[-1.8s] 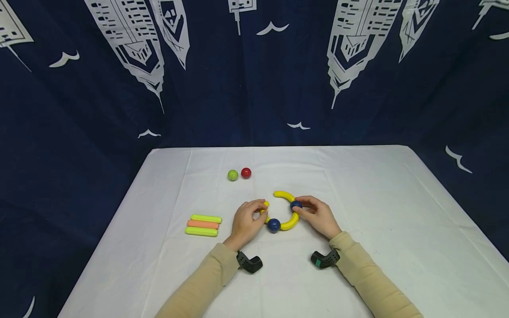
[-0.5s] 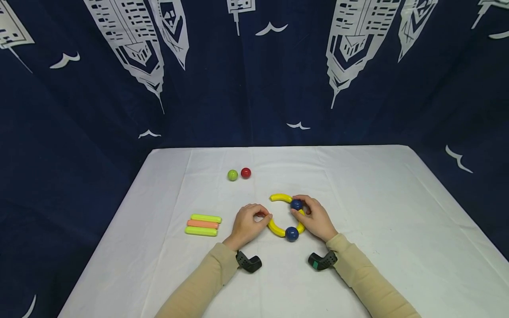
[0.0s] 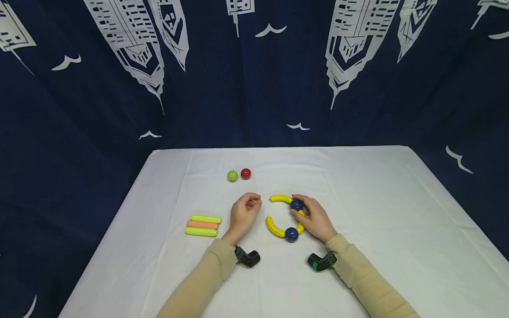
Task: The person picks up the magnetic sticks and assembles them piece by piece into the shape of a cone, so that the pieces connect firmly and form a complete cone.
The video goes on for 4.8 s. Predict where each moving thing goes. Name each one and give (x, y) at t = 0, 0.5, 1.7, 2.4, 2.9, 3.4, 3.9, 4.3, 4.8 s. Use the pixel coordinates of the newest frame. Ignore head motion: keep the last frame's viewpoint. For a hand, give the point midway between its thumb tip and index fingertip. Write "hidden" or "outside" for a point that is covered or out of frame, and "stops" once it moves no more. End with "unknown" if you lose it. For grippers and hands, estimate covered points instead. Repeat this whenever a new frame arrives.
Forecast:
red magnetic ball: (246, 174) (246, 174) (250, 181) (258, 195) (261, 204) (263, 204) stops
left hand: (266, 199) (254, 174) (259, 178) (265, 193) (268, 202) (270, 203) stops

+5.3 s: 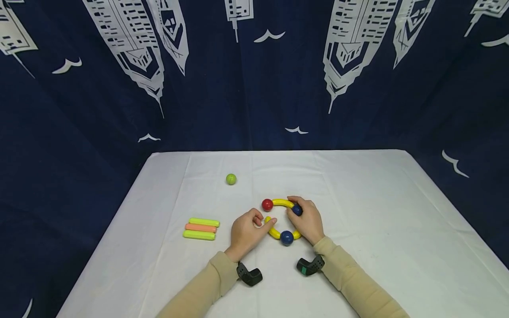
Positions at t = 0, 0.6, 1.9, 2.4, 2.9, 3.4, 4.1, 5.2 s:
ring of yellow curved magnetic sticks and blue balls: (285, 222) (284, 223) (278, 223) (276, 222) (273, 221) (271, 223) (267, 224) (267, 220)
left hand: (274, 220) (273, 222) (268, 214) (267, 212) (264, 209) (247, 194) (204, 200) (209, 216)
right hand: (293, 204) (294, 205) (292, 207) (289, 208) (285, 212) (285, 216) stops

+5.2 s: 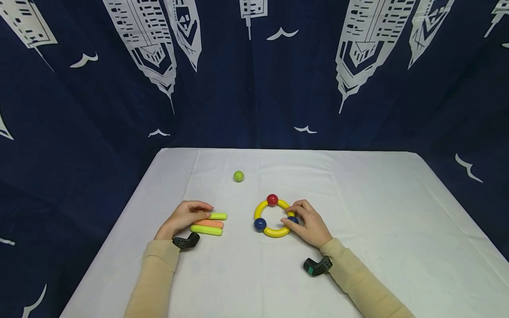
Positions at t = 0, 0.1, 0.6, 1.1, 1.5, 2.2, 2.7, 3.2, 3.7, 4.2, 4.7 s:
lime green magnetic stick: (215, 216) (215, 215) (213, 211) (209, 201) (210, 198) (237, 193) (259, 189) (266, 187) stops
left hand: (217, 212) (218, 212) (219, 211) (214, 198) (216, 193) (242, 188) (264, 185) (272, 184) (272, 185) (266, 188) (232, 199)

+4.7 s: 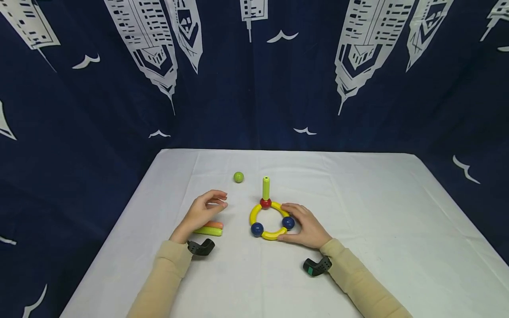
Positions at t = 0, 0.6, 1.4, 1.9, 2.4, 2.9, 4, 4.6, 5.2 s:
red magnetic ball: (266, 204) (266, 203) (268, 201) (270, 199) (278, 201) (283, 203) hidden (285, 205) (285, 204)
lime green magnetic stick: (266, 188) (267, 187) (269, 186) (273, 184) (282, 186) (287, 189) hidden (290, 190) (291, 190)
orange magnetic stick: (212, 224) (213, 225) (210, 215) (204, 203) (216, 193) (241, 186) (257, 189) stops
left hand: (232, 200) (217, 219) (218, 215) (210, 199) (221, 188) (246, 182) (261, 186) (261, 190) (227, 199)

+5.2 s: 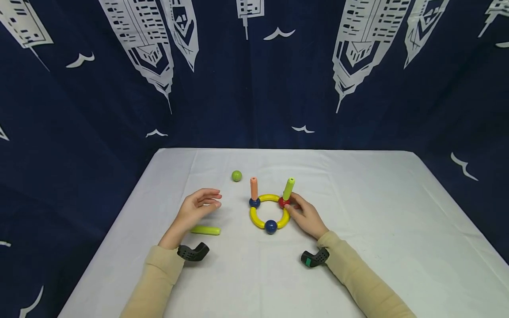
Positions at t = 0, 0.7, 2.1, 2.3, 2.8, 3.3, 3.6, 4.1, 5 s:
red magnetic ball: (283, 203) (285, 205) (286, 209) (285, 210) (285, 212) stops
lime green magnetic stick: (289, 189) (291, 193) (292, 199) (292, 200) (290, 203) stops
orange magnetic stick: (254, 188) (257, 186) (266, 178) (268, 178) (274, 177) (280, 177) stops
lime green magnetic stick: (205, 231) (204, 230) (233, 200) (243, 196) (256, 193) stops
left hand: (225, 198) (218, 227) (240, 195) (250, 192) (262, 188) (259, 186) (260, 187) (262, 188) (263, 200)
right hand: (290, 199) (291, 203) (290, 209) (289, 210) (290, 213) stops

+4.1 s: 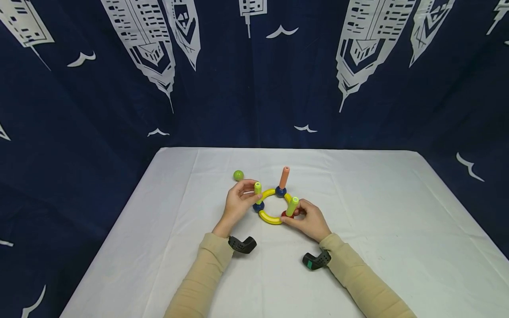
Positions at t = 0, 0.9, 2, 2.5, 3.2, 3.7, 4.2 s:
red magnetic ball: (286, 215) (284, 215) (285, 216) (285, 221) (281, 226) stops
lime green magnetic stick: (293, 207) (291, 206) (291, 208) (290, 210) (284, 216) stops
orange magnetic stick: (284, 178) (283, 178) (283, 178) (286, 181) (292, 186) (294, 190) (294, 190)
left hand: (264, 189) (265, 200) (265, 203) (264, 202) (267, 199) (263, 197) (236, 174)
right hand: (293, 216) (291, 216) (291, 217) (299, 204) (298, 202) (298, 197) (293, 195)

